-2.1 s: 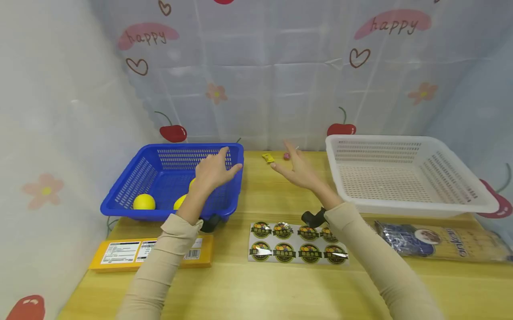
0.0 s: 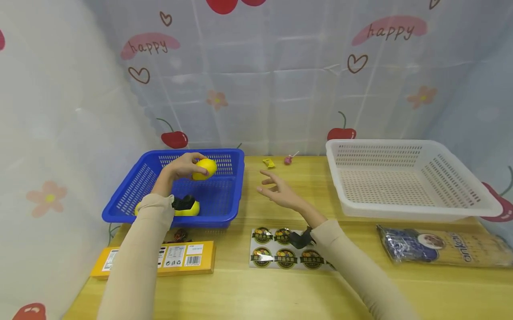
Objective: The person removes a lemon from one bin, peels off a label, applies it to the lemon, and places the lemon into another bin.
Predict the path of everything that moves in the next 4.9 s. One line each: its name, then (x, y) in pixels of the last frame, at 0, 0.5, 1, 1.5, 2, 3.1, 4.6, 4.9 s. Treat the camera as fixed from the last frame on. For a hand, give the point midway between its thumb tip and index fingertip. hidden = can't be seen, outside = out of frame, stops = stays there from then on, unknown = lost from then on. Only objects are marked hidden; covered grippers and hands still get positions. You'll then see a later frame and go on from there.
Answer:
yellow lemon: (205, 169) (237, 163) (284, 182) (290, 196) (290, 199) (290, 199) (291, 181) (289, 178)
round black and gold sticker: (262, 235) (262, 235) (262, 235) (262, 235) (262, 235) (265, 235) (283, 174) (286, 174)
left hand: (212, 167) (243, 162) (289, 181) (294, 196) (289, 196) (264, 231) (280, 166) (287, 167)
right hand: (261, 180) (298, 208) (300, 229) (302, 236) (302, 237) (283, 237) (299, 162) (296, 159)

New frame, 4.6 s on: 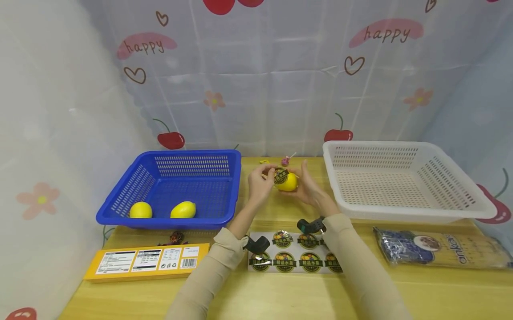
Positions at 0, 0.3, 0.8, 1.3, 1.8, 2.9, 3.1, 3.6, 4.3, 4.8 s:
yellow lemon: (288, 182) (286, 179) (283, 177) (281, 176) (280, 175) (340, 145) (360, 144) (354, 158) (342, 169) (343, 169)
round black and gold sticker: (280, 176) (283, 176) (281, 170) (281, 171) (281, 171) (342, 142) (361, 140) (353, 155) (340, 165) (339, 162)
left hand: (278, 168) (284, 168) (274, 170) (278, 166) (276, 166) (305, 177) (327, 177) (342, 181) (343, 181) (328, 180)
right hand: (296, 163) (293, 160) (284, 165) (286, 163) (287, 162) (347, 136) (368, 135) (355, 150) (347, 162) (356, 153)

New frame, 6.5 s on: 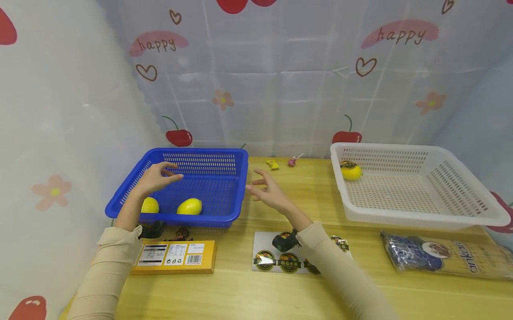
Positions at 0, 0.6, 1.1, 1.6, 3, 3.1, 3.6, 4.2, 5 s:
yellow lemon: (150, 206) (150, 206) (150, 206) (158, 206) (246, 178) (259, 182) (293, 201) (292, 203) (289, 199)
left hand: (182, 172) (163, 183) (162, 196) (161, 205) (251, 173) (263, 177) (297, 196) (294, 201) (291, 199)
right hand: (253, 178) (241, 181) (241, 181) (241, 181) (297, 206) (302, 211) (307, 234) (309, 242) (309, 238)

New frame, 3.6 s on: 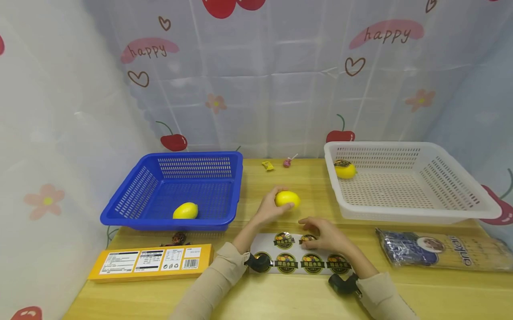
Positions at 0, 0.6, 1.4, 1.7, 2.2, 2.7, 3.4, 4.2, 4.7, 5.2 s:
yellow lemon: (287, 201) (286, 203) (283, 200) (284, 201) (284, 201) (284, 201) (284, 201) (285, 195) (288, 189) (291, 191)
round black and gold sticker: (284, 240) (284, 240) (284, 240) (284, 240) (284, 237) (284, 238) (274, 208) (271, 201) (286, 192) (289, 189)
left hand: (292, 197) (289, 201) (286, 199) (287, 225) (284, 231) (285, 232) (270, 205) (266, 197) (282, 186) (287, 183)
right hand: (302, 233) (305, 242) (304, 238) (303, 234) (303, 233) (304, 233) (294, 197) (283, 192) (289, 178) (292, 174)

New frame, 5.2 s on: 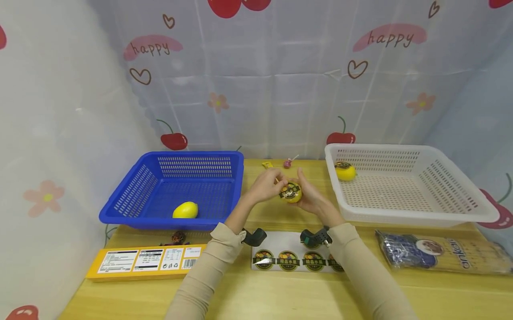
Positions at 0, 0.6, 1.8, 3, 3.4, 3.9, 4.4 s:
yellow lemon: (292, 192) (287, 184) (286, 188) (284, 189) (286, 187) (327, 160) (370, 151)
round black and gold sticker: (290, 190) (289, 185) (285, 187) (284, 187) (287, 185) (329, 160) (370, 148)
left hand: (288, 184) (286, 177) (280, 182) (278, 187) (277, 185) (300, 187) (341, 186)
right hand: (293, 174) (293, 171) (287, 183) (290, 182) (293, 180) (332, 151) (372, 141)

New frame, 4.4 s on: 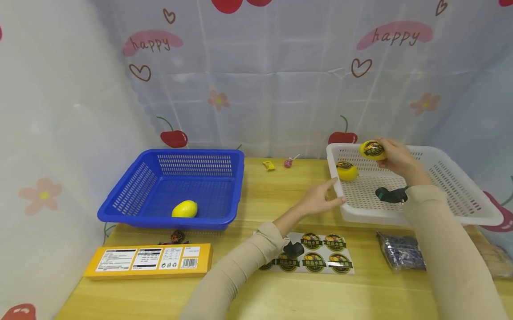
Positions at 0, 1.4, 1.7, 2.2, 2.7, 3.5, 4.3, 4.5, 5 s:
yellow lemon: (373, 151) (367, 172) stops
round black and gold sticker: (374, 148) (366, 169) stops
left hand: (342, 187) (339, 187) (313, 183) (218, 165) (179, 163) (187, 203) (193, 199) (194, 193) (194, 203)
right hand: (375, 141) (378, 159) (360, 154) (286, 164) (245, 176) (240, 177) stops

